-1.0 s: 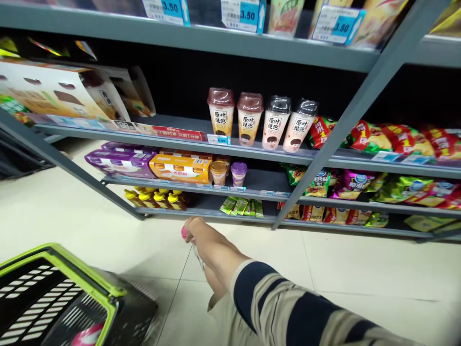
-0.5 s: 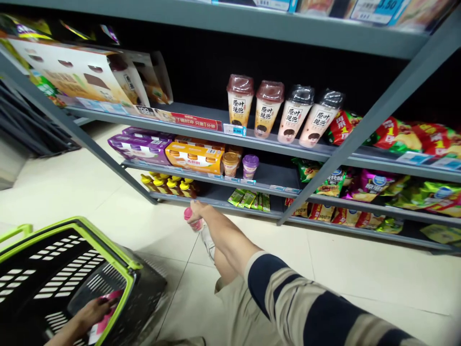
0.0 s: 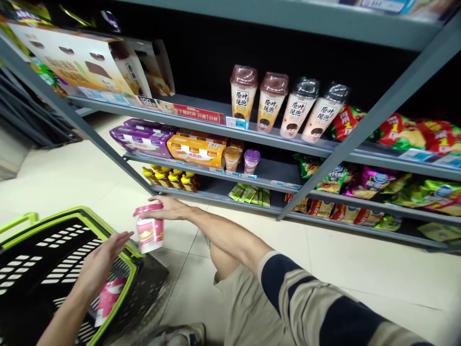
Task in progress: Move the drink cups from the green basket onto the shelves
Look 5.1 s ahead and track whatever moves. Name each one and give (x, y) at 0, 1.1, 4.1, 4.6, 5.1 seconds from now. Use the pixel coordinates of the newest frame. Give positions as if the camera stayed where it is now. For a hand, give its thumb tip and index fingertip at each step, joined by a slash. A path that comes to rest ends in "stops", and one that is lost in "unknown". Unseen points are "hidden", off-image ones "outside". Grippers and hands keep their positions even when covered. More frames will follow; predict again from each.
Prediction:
pink milk tea cup: (150, 227) (108, 235) (124, 229) (133, 233) (142, 237)
left hand: (121, 235)/(130, 235) (112, 248)/(114, 221) unknown
right hand: (139, 216)/(149, 200) (125, 238)/(139, 236) (134, 245)/(147, 237) unknown

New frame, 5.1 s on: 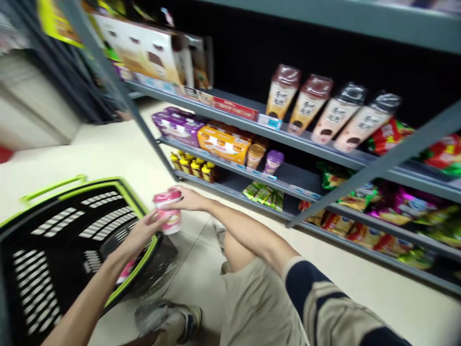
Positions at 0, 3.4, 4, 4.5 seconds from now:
pink milk tea cup: (169, 210) (286, 166) (286, 166) hidden
pink milk tea cup: (127, 270) (203, 297) (294, 171) (285, 170)
right hand: (161, 208)/(167, 190) (208, 284)/(219, 219) (292, 174)/(305, 161) (283, 171)/(295, 163)

